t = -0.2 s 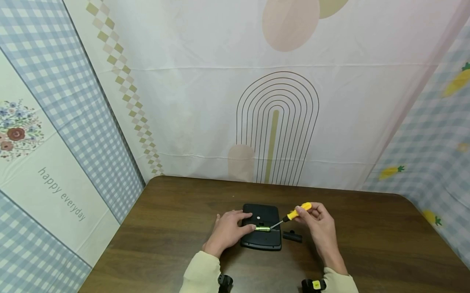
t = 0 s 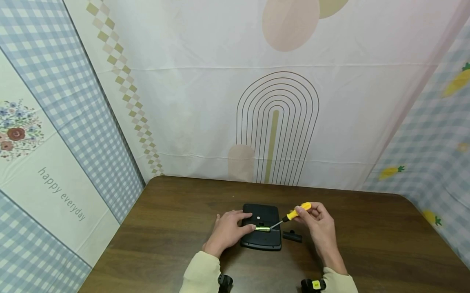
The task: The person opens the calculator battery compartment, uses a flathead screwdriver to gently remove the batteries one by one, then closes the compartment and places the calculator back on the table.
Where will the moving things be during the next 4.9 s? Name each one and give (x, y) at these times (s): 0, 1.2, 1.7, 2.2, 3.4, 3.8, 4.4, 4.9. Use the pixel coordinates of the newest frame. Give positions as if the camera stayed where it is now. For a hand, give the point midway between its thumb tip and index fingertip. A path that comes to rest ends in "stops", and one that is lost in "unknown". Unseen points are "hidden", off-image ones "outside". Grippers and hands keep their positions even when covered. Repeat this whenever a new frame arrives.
yellow-handled screwdriver: (292, 215) (290, 214) (290, 214) (293, 212) (314, 212) (326, 214) (331, 217) (335, 222)
right hand: (300, 207) (299, 206) (299, 206) (303, 204) (326, 207) (336, 209) (340, 214) (342, 221)

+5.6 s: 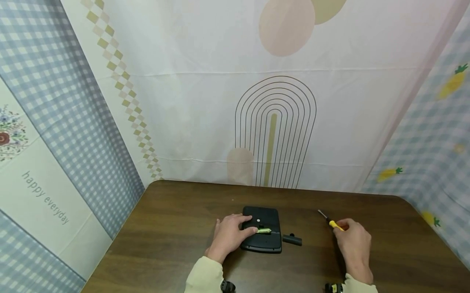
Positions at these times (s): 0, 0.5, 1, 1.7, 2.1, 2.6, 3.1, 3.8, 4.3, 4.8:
right hand: (339, 225) (337, 230) (336, 232) (336, 232) (329, 222) (307, 220) (289, 221) (272, 225) (264, 231) (262, 235)

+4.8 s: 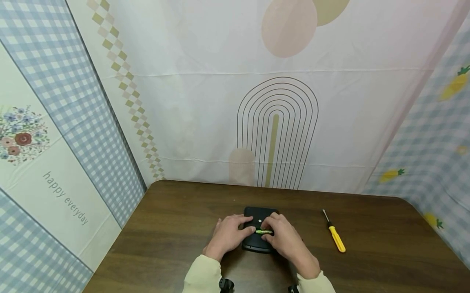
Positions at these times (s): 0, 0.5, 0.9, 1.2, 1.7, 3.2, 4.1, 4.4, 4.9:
green battery: (264, 232) (263, 232) (262, 232) (263, 231) (266, 222) (286, 213) (286, 217) stops
right hand: (263, 235) (265, 234) (264, 234) (264, 232) (269, 224) (289, 214) (289, 217) stops

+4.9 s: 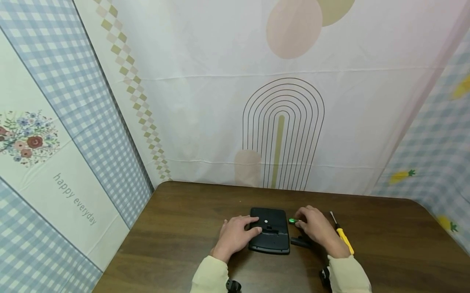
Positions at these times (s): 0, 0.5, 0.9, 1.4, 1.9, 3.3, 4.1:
black battery cover: (300, 242) (300, 242) (300, 242) (296, 244) (296, 243) (296, 231) (277, 231)
right hand: (297, 221) (301, 225) (299, 231) (299, 238) (298, 241) (298, 229) (282, 227)

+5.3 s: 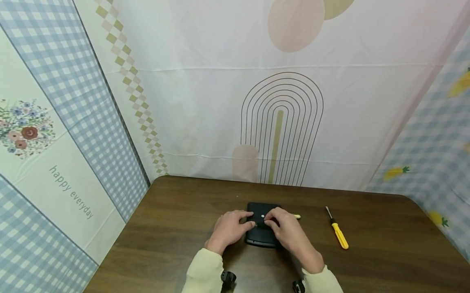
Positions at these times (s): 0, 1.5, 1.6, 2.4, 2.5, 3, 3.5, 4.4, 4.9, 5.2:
right hand: (267, 223) (267, 221) (266, 221) (267, 220) (267, 220) (266, 221) (271, 218) (282, 219) stops

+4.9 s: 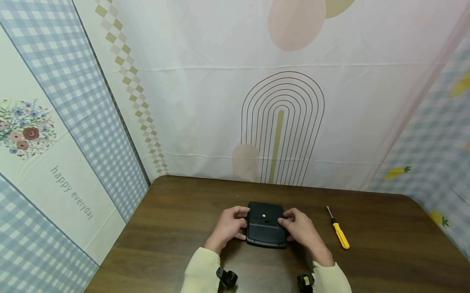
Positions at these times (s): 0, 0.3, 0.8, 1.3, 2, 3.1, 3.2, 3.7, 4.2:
black desktop calculator: (266, 225) (267, 224) (268, 222) (269, 219) (270, 211) (264, 211) (264, 212) (264, 213) (264, 217)
left hand: (250, 216) (250, 216) (252, 217) (253, 214) (252, 208) (248, 200) (248, 200) (247, 202) (247, 206)
right hand: (283, 218) (283, 216) (284, 214) (289, 212) (290, 211) (286, 206) (286, 205) (286, 207) (285, 211)

